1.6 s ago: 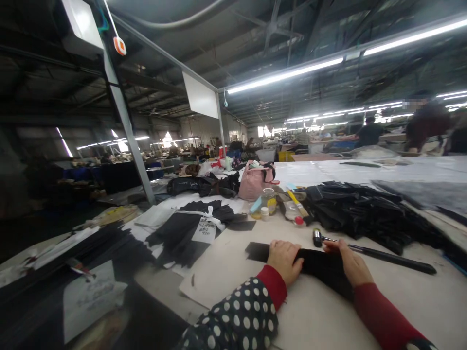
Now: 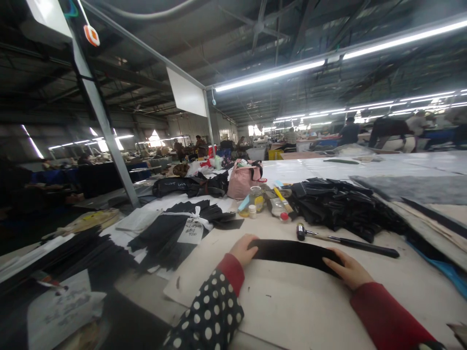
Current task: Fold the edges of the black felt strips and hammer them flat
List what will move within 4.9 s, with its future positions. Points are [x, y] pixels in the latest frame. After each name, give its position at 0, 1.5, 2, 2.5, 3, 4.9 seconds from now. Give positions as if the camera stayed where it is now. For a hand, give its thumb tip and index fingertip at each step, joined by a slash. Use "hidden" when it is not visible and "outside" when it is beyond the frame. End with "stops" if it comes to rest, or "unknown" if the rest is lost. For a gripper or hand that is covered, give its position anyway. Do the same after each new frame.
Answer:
black felt strips: [292, 253] [299, 298] [305, 308] [302, 304] [302, 305] [321, 306]
left hand: [257, 250]/[261, 242] [282, 296]/[281, 272] [252, 295]/[258, 279] [259, 288]/[257, 276] [255, 284]/[258, 270] unknown
right hand: [322, 258]/[320, 251] [310, 303]/[308, 278] [378, 344]/[360, 313] [364, 328]/[360, 308] [365, 321]/[360, 308] [373, 339]/[373, 317]

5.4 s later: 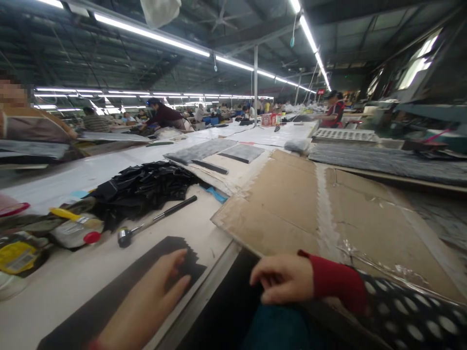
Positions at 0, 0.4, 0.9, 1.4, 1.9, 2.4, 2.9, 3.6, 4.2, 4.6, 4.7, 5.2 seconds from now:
brown cardboard sheet: [336, 214] [342, 233] [350, 234] [356, 240] [347, 244] [349, 240] [324, 232] [232, 224] stops
black felt strips: [120, 311] [120, 311] [120, 311] [120, 311] [120, 311] [120, 311] [120, 311] [120, 311] [138, 330] [134, 331] [134, 331] [155, 283]
left hand: [194, 266]/[191, 244] [225, 206]/[221, 208] [233, 200]/[226, 209] [233, 201]/[227, 208] [228, 216]/[226, 219] [227, 219]/[224, 216] [205, 210]/[206, 207] outside outside outside outside [85, 342]/[80, 341]

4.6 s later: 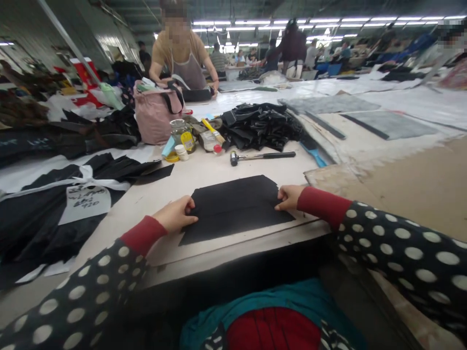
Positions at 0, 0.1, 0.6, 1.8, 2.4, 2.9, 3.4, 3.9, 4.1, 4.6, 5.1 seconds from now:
black felt strips: [237, 218] [236, 217] [263, 200] [352, 179] [355, 175] stops
black felt strips: [235, 199] [235, 199] [235, 199] [235, 199] [235, 199] [233, 202] [234, 206] stops
left hand: [197, 218]/[194, 209] [197, 218]/[196, 208] [223, 204]/[216, 201] [326, 178]/[324, 172] [245, 181]/[244, 181] [195, 208]/[194, 204] [194, 213]/[193, 210] [195, 219]/[195, 214] [194, 218]/[194, 215] [197, 214]/[195, 205] [198, 215]/[197, 208]
right hand: [277, 209]/[280, 201] [277, 209]/[278, 199] [312, 190]/[311, 188] [387, 168]/[391, 162] [393, 164]/[392, 158] [271, 194]/[270, 191] [273, 196]/[274, 194] [273, 196]/[272, 195] [273, 197]/[273, 195] [273, 198]/[276, 190] [273, 199]/[275, 190]

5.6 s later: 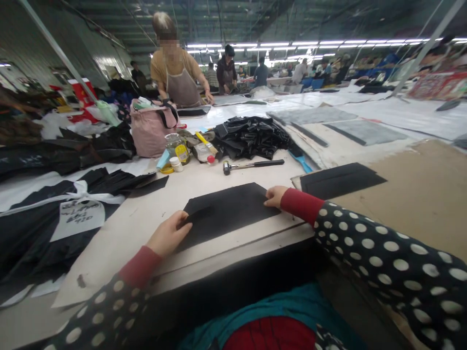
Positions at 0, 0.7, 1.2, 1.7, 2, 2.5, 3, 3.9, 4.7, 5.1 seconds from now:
black felt strips: [228, 217] [337, 214] [356, 202] [351, 201] [349, 201] [350, 201] [349, 203] [367, 191] stops
black felt strips: [223, 198] [223, 198] [223, 198] [223, 198] [223, 198] [223, 198] [223, 198] [223, 198] [225, 205] [228, 209]
left hand: [192, 224]/[188, 224] [299, 227]/[302, 217] [332, 207]/[333, 203] [327, 206]/[324, 200] [327, 206]/[324, 200] [331, 208]/[327, 207] [329, 209]/[328, 208] [194, 208]/[192, 204] [192, 211]/[191, 206] [194, 215]/[193, 207]
right hand: [265, 204]/[269, 204] [379, 199]/[384, 203] [384, 185]/[390, 189] [383, 186]/[388, 190] [385, 187]/[389, 191] [386, 188]/[389, 184] [386, 189]/[386, 190] [292, 186]/[289, 183] [258, 196]/[259, 191] [262, 197]/[259, 193]

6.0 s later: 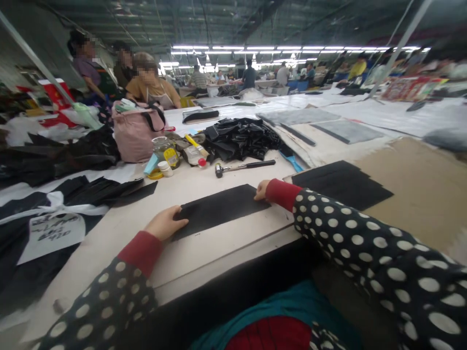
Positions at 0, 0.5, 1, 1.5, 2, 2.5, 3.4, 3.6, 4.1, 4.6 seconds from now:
black felt strips: [221, 211] [279, 212] [376, 224] [371, 216] [371, 215] [376, 216] [380, 218] [359, 193] stops
left hand: [189, 220]/[184, 217] [234, 222]/[228, 206] [344, 238]/[346, 235] [342, 231]/[340, 227] [342, 232]/[339, 227] [346, 231]/[345, 226] [349, 241]/[345, 233] [344, 254]/[349, 238] [184, 208]/[183, 207] [187, 211]/[186, 210]
right hand: [255, 201]/[259, 199] [326, 189]/[329, 188] [412, 206]/[416, 208] [390, 197]/[395, 198] [391, 198]/[394, 199] [394, 199]/[387, 197] [396, 203]/[393, 205] [399, 201]/[393, 200] [263, 192]/[262, 192] [245, 190]/[245, 189]

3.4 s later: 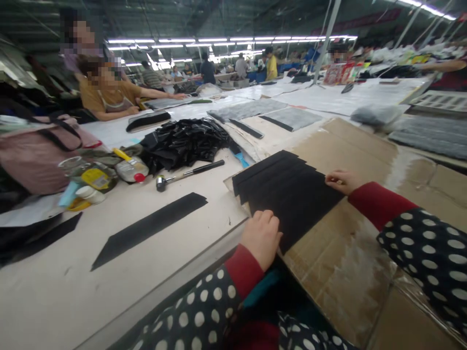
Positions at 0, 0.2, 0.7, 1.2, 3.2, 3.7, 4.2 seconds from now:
black felt strips: [151, 226] [151, 226] [151, 226] [156, 224] [290, 223] [331, 239] [323, 233]
left hand: [281, 236]/[278, 228] [265, 258]/[270, 239] [104, 244]/[107, 242] [113, 245]/[114, 243] [243, 261]/[240, 227] [308, 269]/[317, 263] [305, 264]/[307, 258]
right hand: [327, 184]/[326, 185] [328, 182]/[326, 181] [197, 203]/[200, 202] [189, 201]/[192, 199] [340, 183]/[335, 179] unknown

